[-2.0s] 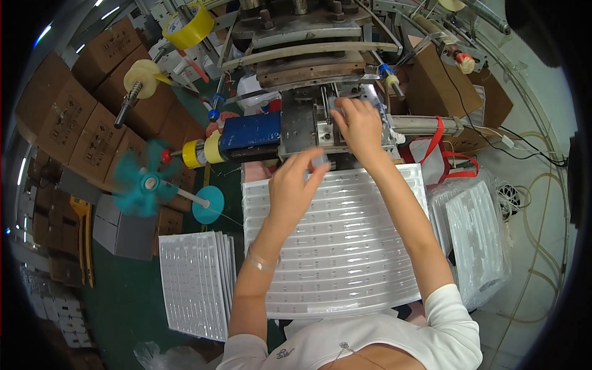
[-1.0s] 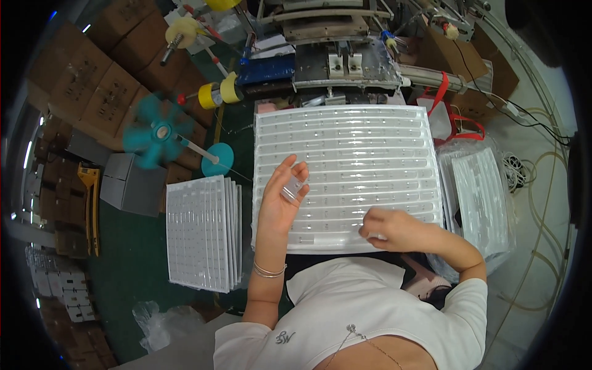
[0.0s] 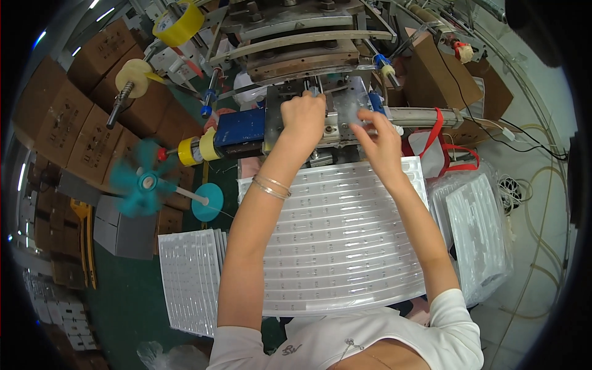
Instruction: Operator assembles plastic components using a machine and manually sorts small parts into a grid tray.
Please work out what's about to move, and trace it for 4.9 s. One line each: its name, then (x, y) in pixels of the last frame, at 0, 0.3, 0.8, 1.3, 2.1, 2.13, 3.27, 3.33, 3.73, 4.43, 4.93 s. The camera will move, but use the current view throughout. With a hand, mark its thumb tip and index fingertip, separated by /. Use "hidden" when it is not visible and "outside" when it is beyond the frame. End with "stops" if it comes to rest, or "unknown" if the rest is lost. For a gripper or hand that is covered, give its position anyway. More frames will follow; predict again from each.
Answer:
small clear plastic tube: (313, 92) (319, 214) hidden hidden hidden hidden hidden hidden hidden hidden hidden
small clear plastic tube: (355, 117) (333, 97) (326, 98) (318, 99) (318, 99) (318, 99) hidden hidden hidden hidden hidden
small clear plastic tube: hidden hidden hidden hidden (431, 212) (430, 208) (328, 103) (328, 103) (328, 103) (328, 103) (325, 177)
small clear plastic tube: hidden hidden hidden hidden hidden hidden hidden hidden hidden (406, 167) (331, 99)
left hand: (309, 113)/(318, 100) (320, 225)/(320, 207) (324, 320)/(332, 310) (346, 312)/(355, 301) (363, 287)/(370, 266) (359, 269)/(364, 246) (360, 317)/(370, 311) (361, 316)/(372, 308) (348, 310)/(359, 298) (316, 152)/(308, 136) (330, 185)/(328, 167)
right hand: (351, 128)/(357, 118) (333, 106)/(338, 95) (386, 267)/(381, 253) (397, 284)/(393, 278) (427, 215)/(427, 203) (426, 210)/(426, 198) (402, 266)/(397, 256) (401, 289)/(393, 282) (396, 295)/(390, 292) (412, 158)/(407, 152) (335, 111)/(337, 98)

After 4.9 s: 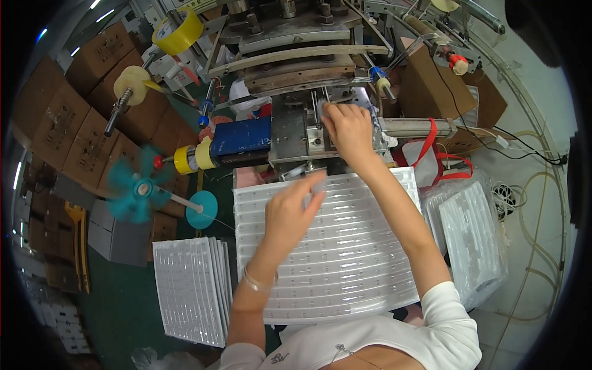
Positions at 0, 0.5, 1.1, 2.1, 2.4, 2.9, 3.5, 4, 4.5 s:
small clear plastic tube: (317, 186) (360, 298) hidden hidden hidden hidden hidden hidden hidden
small clear plastic tube: (323, 109) (318, 111) (318, 111) (318, 111) (303, 222) (308, 272) hidden hidden hidden
small clear plastic tube: hidden hidden hidden (335, 119) (325, 108) (295, 109) (295, 109) (295, 109) (312, 210)
small clear plastic tube: hidden hidden hidden hidden hidden (406, 290) (422, 217) (364, 150) (324, 106)
left hand: (322, 194)/(319, 176) (353, 304)/(357, 290) (381, 311)/(389, 302) (323, 144)/(318, 129) (312, 225)/(307, 215) (305, 252)/(314, 259) (345, 256)/(352, 257) (314, 136)/(300, 118) (317, 216)/(317, 199)
right hand: (326, 121)/(328, 108) (409, 235)/(407, 221) (425, 266)/(426, 256) (334, 129)/(338, 113) (328, 124)/(336, 104) (413, 292)/(406, 286) (421, 221)/(425, 214) (365, 160)/(367, 147) (322, 119)/(326, 104)

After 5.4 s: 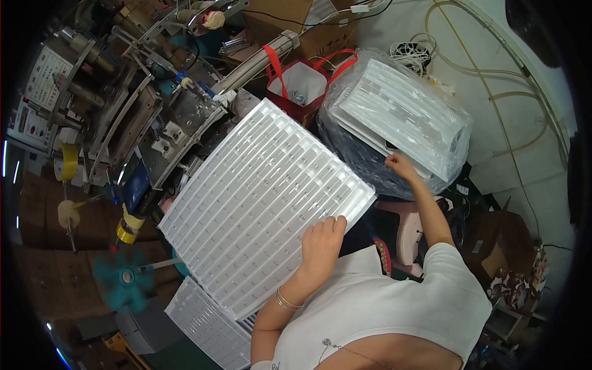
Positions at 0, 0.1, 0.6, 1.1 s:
black smartphone: (390, 146) (390, 146) (385, 137) (381, 135)
left hand: (338, 232)/(338, 224) (332, 235)/(334, 225) (353, 220)/(355, 205) (328, 221)/(322, 201)
right hand: (384, 160)/(386, 157) (381, 162)/(387, 154) (378, 137)/(393, 129) (378, 150)/(393, 134)

